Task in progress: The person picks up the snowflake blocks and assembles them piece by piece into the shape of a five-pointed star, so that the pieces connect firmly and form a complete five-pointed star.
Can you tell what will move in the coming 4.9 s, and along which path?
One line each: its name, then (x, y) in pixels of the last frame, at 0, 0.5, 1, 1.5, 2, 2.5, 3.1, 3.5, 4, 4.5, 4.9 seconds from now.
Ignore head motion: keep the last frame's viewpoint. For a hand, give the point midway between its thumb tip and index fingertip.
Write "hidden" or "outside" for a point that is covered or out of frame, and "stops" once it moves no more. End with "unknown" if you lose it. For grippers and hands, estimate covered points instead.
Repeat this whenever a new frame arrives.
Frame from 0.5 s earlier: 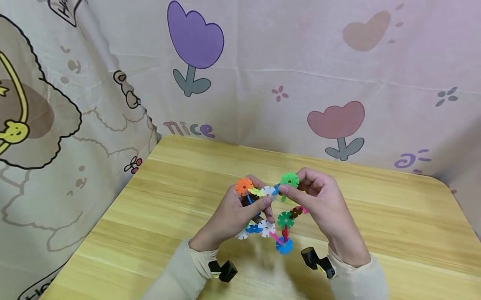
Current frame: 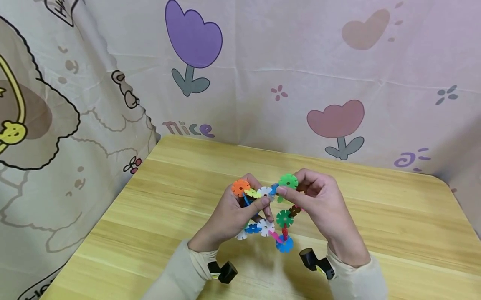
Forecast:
multicolored snowflake block star frame: (269, 217) (274, 216) (273, 212) (269, 208) (267, 209) (269, 208) (280, 216) (284, 220) stops
green and blue snowflake block segment: (286, 184) (289, 182) (285, 176) (280, 171) (280, 174) (279, 175) (283, 176) (284, 184) (274, 181) stops
blue snowflake block: hidden hidden hidden (298, 179) (295, 179) (313, 167) (291, 199) (294, 201) (290, 200) (290, 198) (289, 201)
left hand: (263, 199) (267, 197) (263, 192) (259, 189) (256, 188) (250, 185) (262, 193) (273, 199) stops
right hand: (278, 192) (283, 189) (296, 174) (299, 177) (292, 184) (305, 170) (288, 198) (289, 199) (284, 196) (287, 196) (288, 202)

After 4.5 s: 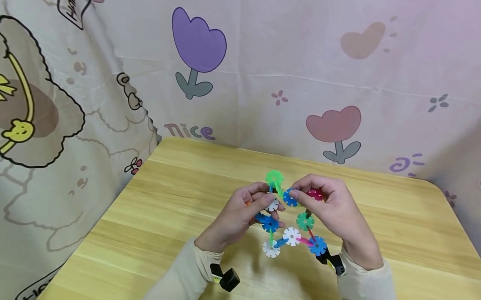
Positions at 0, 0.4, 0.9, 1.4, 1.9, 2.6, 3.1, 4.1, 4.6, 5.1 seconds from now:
multicolored snowflake block star frame: (286, 220) (286, 219) (284, 214) (280, 216) (280, 213) (279, 213) (280, 213) (278, 211) (278, 213) (277, 208)
green and blue snowflake block segment: (274, 182) (274, 182) (271, 179) (264, 181) (260, 182) (261, 182) (263, 183) (260, 185) (262, 187) (258, 182)
blue snowflake block: (291, 197) (289, 201) (286, 198) (281, 198) (278, 197) (278, 197) (279, 196) (279, 198) (280, 201) (275, 195)
left hand: (274, 198) (273, 198) (270, 185) (265, 187) (263, 185) (262, 187) (265, 187) (270, 202) (270, 203) (266, 198)
right hand: (287, 196) (289, 202) (288, 200) (283, 198) (279, 197) (278, 199) (279, 198) (295, 178) (287, 198) (290, 193)

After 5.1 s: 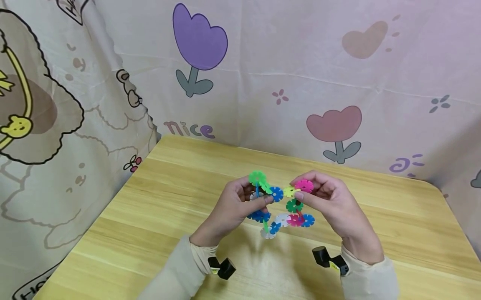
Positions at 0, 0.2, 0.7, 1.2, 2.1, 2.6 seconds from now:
right hand: (291, 193) (290, 194) (289, 194) (286, 190) (283, 192) (279, 192)

